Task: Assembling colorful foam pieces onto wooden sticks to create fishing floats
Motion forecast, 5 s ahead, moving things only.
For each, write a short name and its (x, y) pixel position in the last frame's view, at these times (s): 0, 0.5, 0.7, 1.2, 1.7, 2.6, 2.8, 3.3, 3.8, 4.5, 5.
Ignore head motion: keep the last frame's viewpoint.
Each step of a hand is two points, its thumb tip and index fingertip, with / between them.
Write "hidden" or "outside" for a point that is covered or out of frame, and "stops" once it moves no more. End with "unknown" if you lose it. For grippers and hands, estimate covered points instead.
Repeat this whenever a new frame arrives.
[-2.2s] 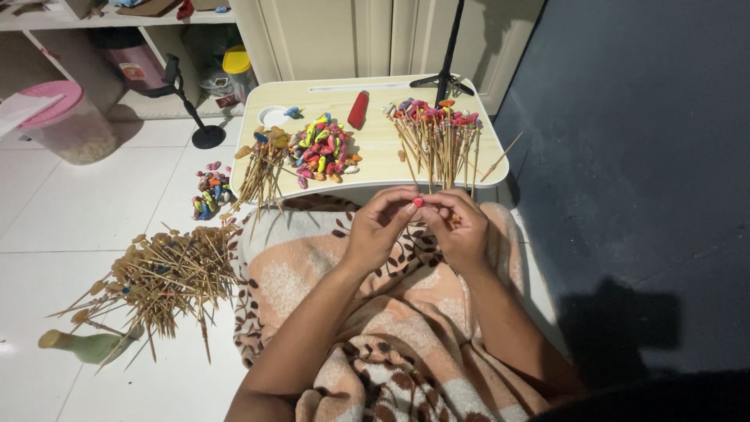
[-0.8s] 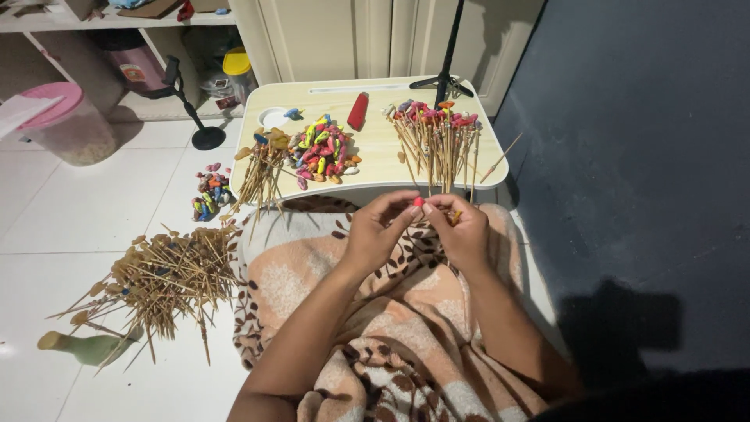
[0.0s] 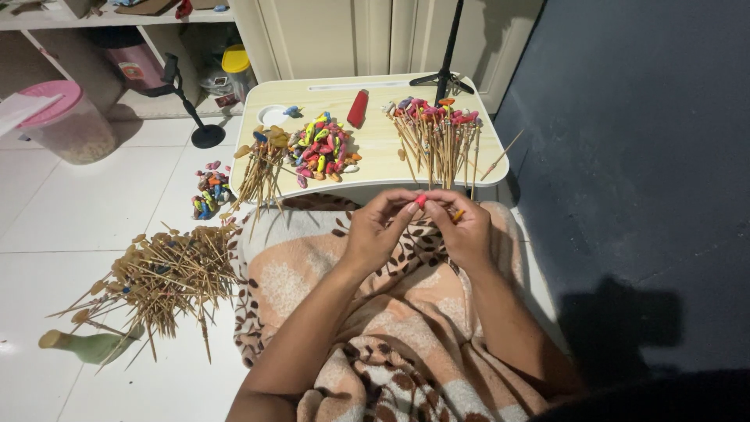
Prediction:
thin orange tool: (458, 216) (459, 214) (459, 213) (459, 212) (453, 213) (451, 210) (452, 209) (442, 206) (467, 171) (437, 129) (418, 140)
left hand: (419, 207)/(418, 193) (419, 209)/(417, 201) (419, 208)/(417, 201) (419, 207)/(407, 187) (420, 209)/(410, 191) (404, 204)/(408, 189) (409, 206)/(412, 191) (405, 205)/(400, 193) (296, 134)/(290, 133) (335, 188)/(333, 184) (324, 220)/(323, 215)
right hand: (423, 204)/(422, 197) (428, 203)/(429, 201) (426, 201)/(426, 199) (433, 198)/(429, 188) (422, 204)/(422, 189) (426, 200)/(423, 198) (425, 200)/(423, 200) (419, 200)/(417, 192) (448, 166)/(450, 156) (431, 137)/(427, 133) (410, 147)/(414, 145)

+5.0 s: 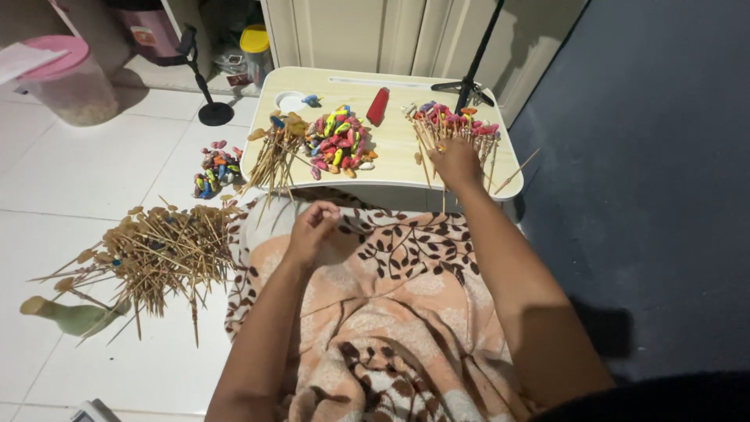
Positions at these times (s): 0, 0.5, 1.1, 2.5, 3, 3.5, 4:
thin orange tool: (441, 147) hidden hidden (487, 157) (494, 193) hidden hidden
wooden float stick: hidden hidden hidden (455, 156) (447, 278) (481, 308) (489, 306)
left hand: (338, 217)/(337, 211) (345, 222)/(345, 217) (351, 226)/(352, 222) (432, 125)/(438, 104) (456, 204)/(462, 190) (468, 228)/(476, 218) (470, 234)/(476, 226)
right hand: (432, 153)/(436, 151) (433, 151)/(435, 153) (435, 145)/(437, 153) (467, 155)/(464, 147) (495, 200)/(476, 166) (477, 236)/(486, 222) (474, 251)/(487, 242)

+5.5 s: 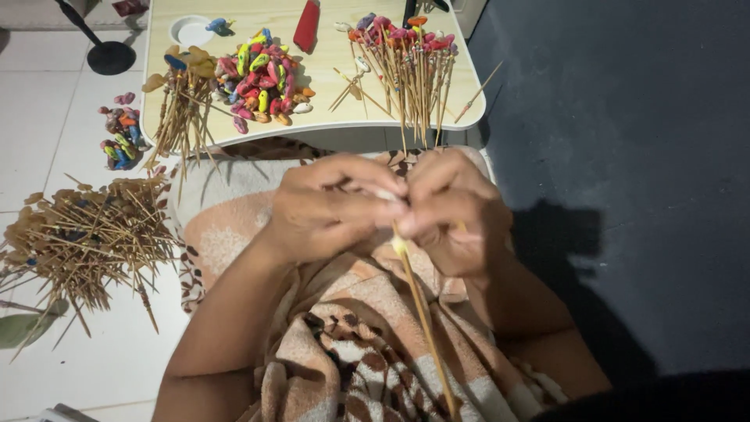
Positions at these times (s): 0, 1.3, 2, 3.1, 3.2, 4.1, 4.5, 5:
thin orange tool: hidden (382, 139) (397, 153) (374, 148) (375, 153) (405, 152) hidden hidden
white foam piece: (388, 196) (364, 136) (369, 137) hidden hidden (376, 144) (379, 140) (379, 133)
wooden float stick: (424, 319) (450, 73) (456, 161) (400, 207) (395, 210) (411, 191) (448, 172) (453, 169)
left hand: (388, 219)/(394, 212) (375, 150)/(366, 123) (374, 150)/(380, 122) (363, 147)/(375, 140) (356, 154)/(373, 141) (375, 158)/(386, 137) (381, 151)/(384, 134) (379, 138)/(384, 125)
right hand: (403, 219)/(400, 221) (389, 143)/(379, 140) (378, 160)/(379, 139) (382, 147)/(387, 152) (384, 152)/(388, 155) (388, 161)/(390, 145) (392, 152)/(395, 146) (384, 148)/(384, 144)

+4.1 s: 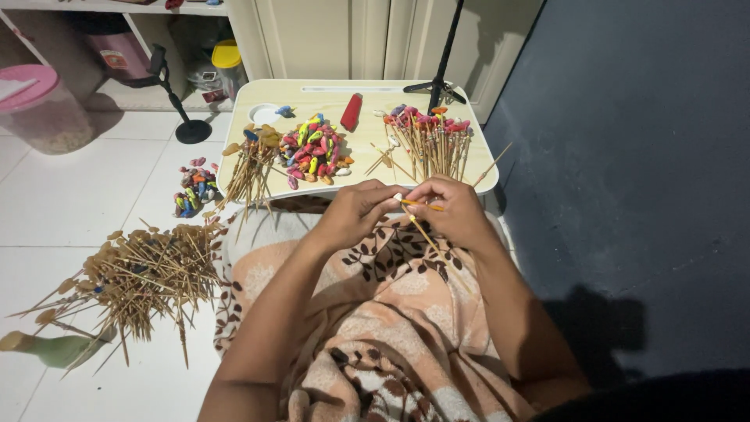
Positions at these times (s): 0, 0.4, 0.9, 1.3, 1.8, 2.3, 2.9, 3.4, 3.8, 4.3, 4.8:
thin orange tool: (422, 205) hidden hidden hidden hidden hidden hidden (406, 196) hidden hidden hidden
wooden float stick: (427, 237) (459, 222) (464, 221) (459, 220) (456, 224) (442, 244) (443, 222) (443, 204) (453, 227) (413, 206) (406, 202)
left hand: (397, 207)/(407, 192) (402, 202)/(405, 189) (401, 193)/(406, 183) (405, 190)/(408, 180) (411, 202)/(410, 181) (399, 205)/(401, 178) (391, 203)/(394, 190) (399, 191)/(386, 182) (405, 200)/(397, 184) (400, 203)/(398, 195) (395, 190)/(391, 195)
right hand: (408, 212)/(410, 199) (412, 204)/(414, 201) (405, 202)/(405, 199) (407, 196)/(411, 187) (406, 195)/(409, 182) (408, 197)/(409, 187) (411, 187)/(405, 196) (394, 196)/(395, 171) (399, 197)/(402, 191) (395, 201)/(413, 208) (397, 201)/(416, 212)

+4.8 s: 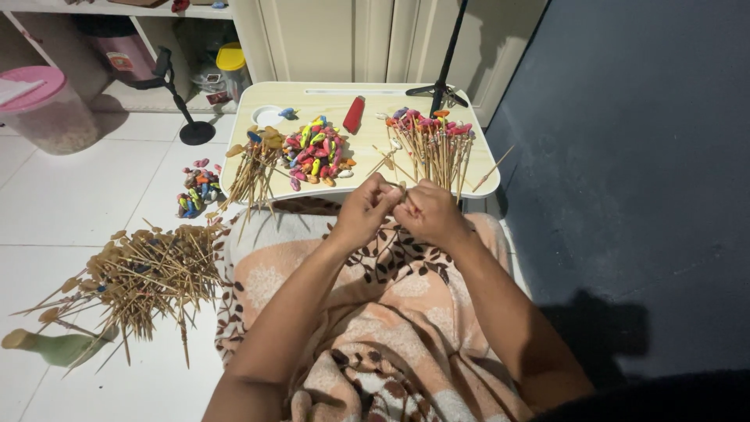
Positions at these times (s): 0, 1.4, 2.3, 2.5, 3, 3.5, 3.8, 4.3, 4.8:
thin orange tool: hidden (447, 190) (454, 178) (458, 173) (458, 174) (454, 174) (450, 177) (440, 181) (434, 189)
white foam piece: hidden (418, 197) (433, 179) (435, 172) (434, 166) (429, 169) (426, 172) (416, 175) (406, 177)
wooden float stick: (409, 204) hidden (418, 178) (412, 173) (289, 203) (263, 194) (262, 193) hidden hidden
left hand: (397, 193)/(393, 197) (422, 208)/(424, 192) (413, 179)/(419, 164) (406, 174)/(410, 170) (305, 146)/(303, 135) (267, 151)/(254, 147) (264, 148)/(249, 146) (394, 175)/(392, 168) (412, 188)/(404, 175)
right hand: (399, 203)/(419, 214) (426, 197)/(424, 190) (436, 177)/(432, 175) (438, 170)/(435, 168) (436, 169)/(439, 165) (430, 170)/(432, 167) (427, 171)/(430, 168) (417, 178)/(419, 173) (408, 181)/(410, 178)

